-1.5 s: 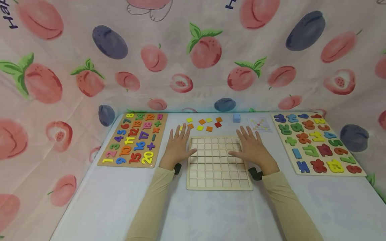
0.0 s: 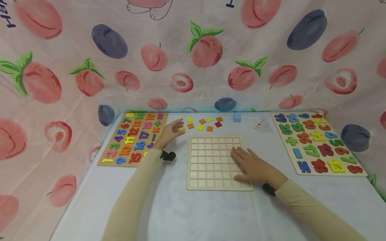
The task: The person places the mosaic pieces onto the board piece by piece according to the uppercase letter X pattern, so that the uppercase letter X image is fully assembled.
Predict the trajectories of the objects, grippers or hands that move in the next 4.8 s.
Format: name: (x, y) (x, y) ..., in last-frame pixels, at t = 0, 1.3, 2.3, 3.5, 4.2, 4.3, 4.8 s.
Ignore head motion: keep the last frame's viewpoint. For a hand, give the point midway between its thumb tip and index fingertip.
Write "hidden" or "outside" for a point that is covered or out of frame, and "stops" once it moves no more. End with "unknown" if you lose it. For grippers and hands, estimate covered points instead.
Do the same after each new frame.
yellow square mosaic tile: (182, 128) (182, 128) (183, 129) (184, 130) (194, 137) (196, 139) (201, 144)
left hand: (185, 125) (183, 127) (185, 130) (185, 131) (195, 139) (197, 140) (202, 146)
right hand: (232, 164) (238, 172) (238, 173) unknown

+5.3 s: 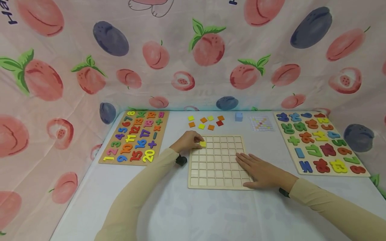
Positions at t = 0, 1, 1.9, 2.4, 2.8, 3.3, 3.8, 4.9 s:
left hand: (204, 145) (204, 145) (203, 131) (201, 125) (202, 126) (201, 127) (196, 128) (196, 130)

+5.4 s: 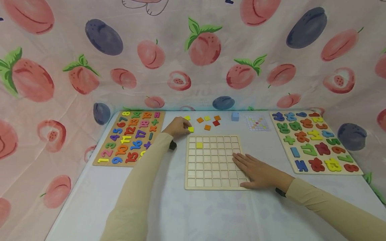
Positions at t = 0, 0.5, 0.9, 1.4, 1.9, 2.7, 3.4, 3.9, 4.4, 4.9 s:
yellow square mosaic tile: (191, 129) (195, 133) (199, 142) (203, 148) (206, 152) stops
left hand: (192, 130) (196, 134) (200, 143) (204, 149) (207, 152) (207, 151) (208, 152) (207, 141) (209, 123) (213, 121)

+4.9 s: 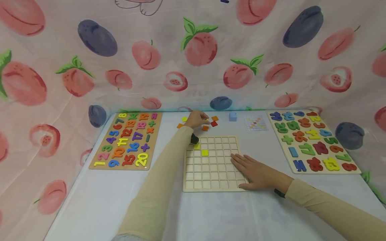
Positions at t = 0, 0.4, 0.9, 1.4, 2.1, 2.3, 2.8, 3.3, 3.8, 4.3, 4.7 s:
left hand: (211, 121) (214, 127) (209, 130) (204, 126) (211, 124) (213, 124) (215, 125) (210, 126) stops

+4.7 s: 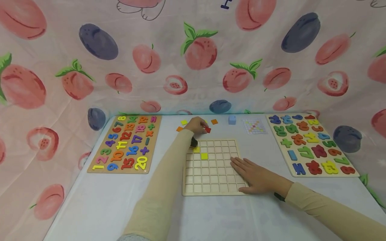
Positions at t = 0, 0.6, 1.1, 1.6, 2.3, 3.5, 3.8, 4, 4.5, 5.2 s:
red square mosaic tile: (208, 130) (208, 130) (208, 129) (209, 134) (210, 149) (212, 163) stops
left hand: (209, 130) (209, 130) (209, 130) (210, 135) (210, 151) (212, 164) (210, 162) (210, 162) (208, 160) (200, 140)

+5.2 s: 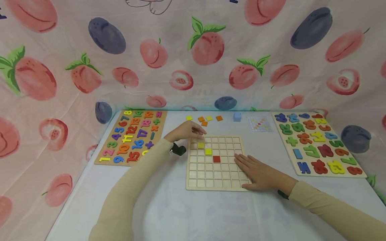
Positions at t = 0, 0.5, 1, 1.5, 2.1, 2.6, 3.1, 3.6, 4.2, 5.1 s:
orange square mosaic tile: (185, 125) (185, 125) (185, 125) (185, 125) (185, 126) (184, 125) (184, 125) (184, 126) (184, 126) (202, 133)
left hand: (205, 136) (197, 119) (191, 116) (191, 119) (189, 123) (186, 125) (185, 126) (185, 127) (185, 127) (203, 134)

